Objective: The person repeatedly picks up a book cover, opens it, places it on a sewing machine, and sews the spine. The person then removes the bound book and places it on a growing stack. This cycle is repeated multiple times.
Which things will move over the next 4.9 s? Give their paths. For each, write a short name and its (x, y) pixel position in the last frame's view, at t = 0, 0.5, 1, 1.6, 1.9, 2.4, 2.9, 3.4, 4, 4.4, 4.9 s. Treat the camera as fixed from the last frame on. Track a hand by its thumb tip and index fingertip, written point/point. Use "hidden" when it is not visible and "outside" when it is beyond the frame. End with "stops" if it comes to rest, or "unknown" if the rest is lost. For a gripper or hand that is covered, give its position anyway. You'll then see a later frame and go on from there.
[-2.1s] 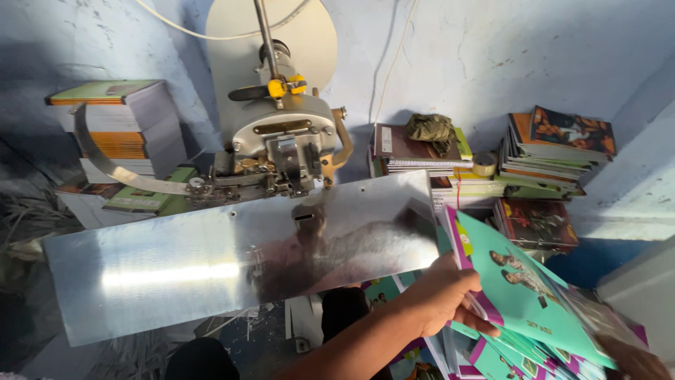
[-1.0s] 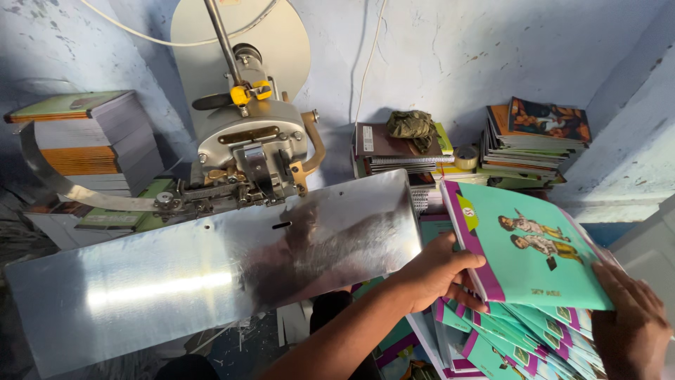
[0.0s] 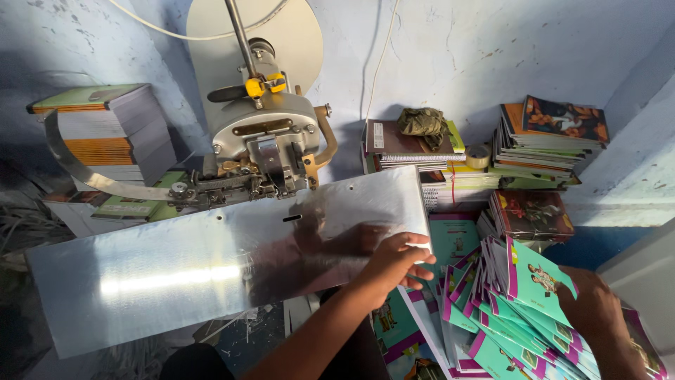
bound teal and purple book: (551, 287) (522, 297) (522, 297) (522, 297) hidden hidden hidden hidden hidden hidden hidden
left hand: (426, 252)/(426, 244) (326, 252)/(330, 246) (238, 270)/(228, 248) (165, 282)/(144, 261) (150, 306)/(144, 278) (89, 355)/(83, 336) outside outside outside outside outside
right hand: (560, 285)/(564, 269) (473, 233)/(482, 215) (369, 230)/(373, 205) (290, 250)/(287, 227) (243, 259)/(236, 241) (151, 270)/(134, 253) (144, 274)/(126, 258) (147, 273)/(130, 257) (148, 271)/(131, 257) (149, 272)/(132, 257) (116, 306)/(106, 295)

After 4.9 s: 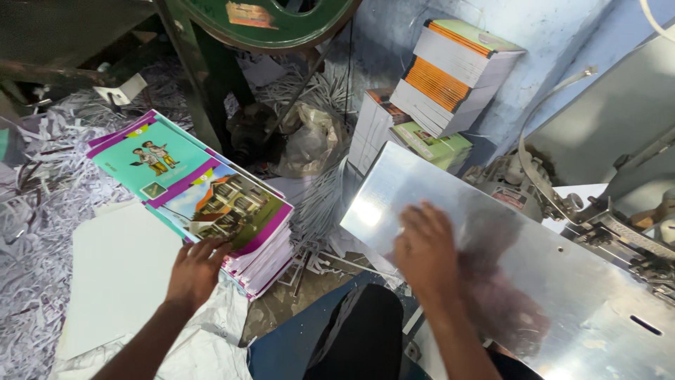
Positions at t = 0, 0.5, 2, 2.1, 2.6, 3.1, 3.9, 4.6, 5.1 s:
long teal and house-print cover with pages: (190, 183) (189, 195) (253, 213) (257, 211) (288, 209) (300, 216) (328, 217) (372, 244) (368, 241)
left hand: (216, 265)/(230, 244) (221, 256)/(225, 242) (313, 200)/(306, 165) (319, 199)/(314, 164) (350, 198)/(349, 178) (363, 194)/(365, 185) (400, 207)/(402, 193) (315, 153)/(299, 167) (268, 138)/(250, 139)
right hand: (404, 233)/(403, 217) (275, 237)/(273, 257) (351, 239)/(353, 219) (356, 238)/(358, 218) (392, 247)/(394, 228) (415, 245)/(429, 208) (430, 262)/(427, 259) (517, 319)/(508, 311) (523, 320)/(513, 308)

